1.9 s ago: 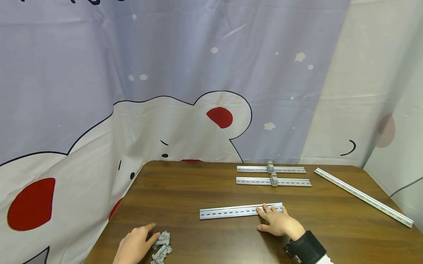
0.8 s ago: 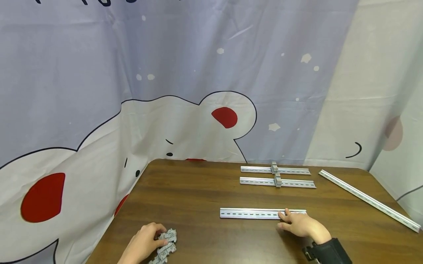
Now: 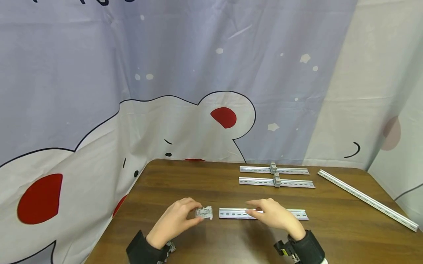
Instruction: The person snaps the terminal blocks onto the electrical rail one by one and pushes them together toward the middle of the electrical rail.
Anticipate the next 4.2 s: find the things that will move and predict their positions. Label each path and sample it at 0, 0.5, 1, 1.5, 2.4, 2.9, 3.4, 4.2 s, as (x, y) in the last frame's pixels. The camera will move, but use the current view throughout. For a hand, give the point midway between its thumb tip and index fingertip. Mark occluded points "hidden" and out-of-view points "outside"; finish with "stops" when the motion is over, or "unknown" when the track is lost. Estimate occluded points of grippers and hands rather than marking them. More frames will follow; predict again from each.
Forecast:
small gray terminal block: (204, 213) (222, 214) (227, 210) (223, 210) stops
left hand: (200, 213) (220, 209) (217, 214) (217, 213) (217, 216) (216, 212) (180, 214) (170, 234)
right hand: (242, 205) (219, 208) (227, 207) (223, 208) (220, 209) (220, 212) (220, 208) (234, 198)

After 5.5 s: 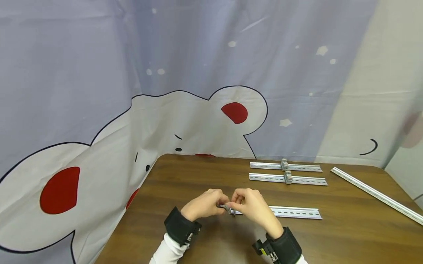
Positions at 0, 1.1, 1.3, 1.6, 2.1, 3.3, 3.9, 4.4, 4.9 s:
small gray terminal block: (227, 208) (243, 199) (253, 201) (245, 207) stops
small gray terminal block: (174, 236) (174, 236) (174, 236) (174, 236) (174, 236) (174, 236) (183, 240) (210, 228) (251, 193)
left hand: (224, 210) (233, 202) (227, 201) (228, 207) (229, 208) (189, 220) (181, 245) (206, 225) (243, 192)
right hand: (227, 203) (242, 198) (251, 199) (245, 203) (243, 204) (239, 204) (252, 197) (248, 208) (241, 196)

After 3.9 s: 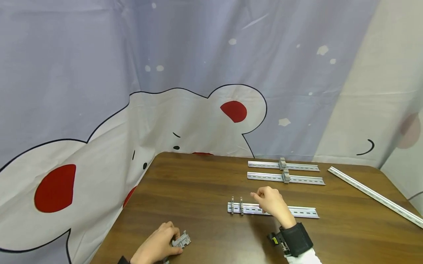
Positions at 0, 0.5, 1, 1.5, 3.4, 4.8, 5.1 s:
small gray terminal block: (181, 240) (208, 226) (247, 191) (259, 187) (296, 204) hidden (272, 207)
left hand: (179, 244) (205, 224) (242, 192) (252, 189) (229, 206) stops
right hand: (250, 196) (247, 207) (240, 196) (255, 186) (291, 203) unknown

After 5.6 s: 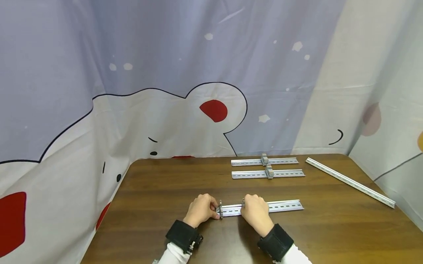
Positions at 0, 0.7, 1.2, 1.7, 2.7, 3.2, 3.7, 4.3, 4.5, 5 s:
slotted silver DIN rail: (260, 208) (260, 208) (260, 208) (259, 209) (256, 210) (258, 210) (261, 210) (274, 201) (275, 196) (276, 192)
small gray terminal block: (221, 210) (221, 210) (221, 210) (218, 210) (248, 204) (255, 203) (257, 204) (269, 195) (270, 190) (271, 186)
small gray terminal block: (244, 204) (257, 202) (258, 204) (259, 207) (258, 204) (257, 203) (259, 204) (271, 195) (272, 190) (273, 186)
small gray terminal block: (262, 207) (262, 207) (262, 207) (262, 207) hidden hidden (261, 203) (273, 195) (274, 190) (275, 185)
left hand: (217, 210) (217, 211) (217, 211) (215, 212) (214, 215) (215, 215) (190, 198) (136, 194) (132, 196) (141, 199)
right hand: (244, 207) (257, 205) (236, 204) (220, 209) (249, 205) (256, 205) (255, 208) (267, 200) (270, 194) (270, 190)

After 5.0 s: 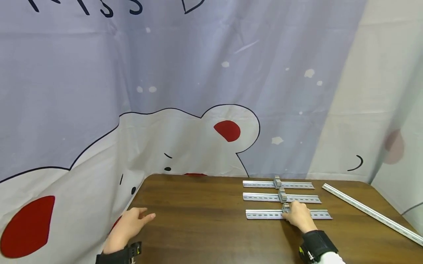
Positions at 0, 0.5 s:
left hand: (153, 210) (175, 211)

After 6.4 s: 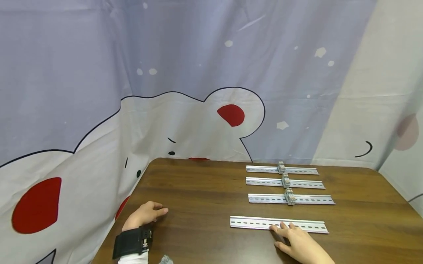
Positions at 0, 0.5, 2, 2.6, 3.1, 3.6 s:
slotted silver DIN rail: (279, 224) (261, 223) (258, 231) stops
small gray terminal block: (166, 260) (166, 260) (191, 242) (223, 221) (215, 224) (213, 224)
left hand: (164, 206) (165, 206) (188, 245) (212, 225) (206, 226) (207, 225)
right hand: (269, 233) (253, 232) (224, 225) (221, 223) (217, 225) (213, 224)

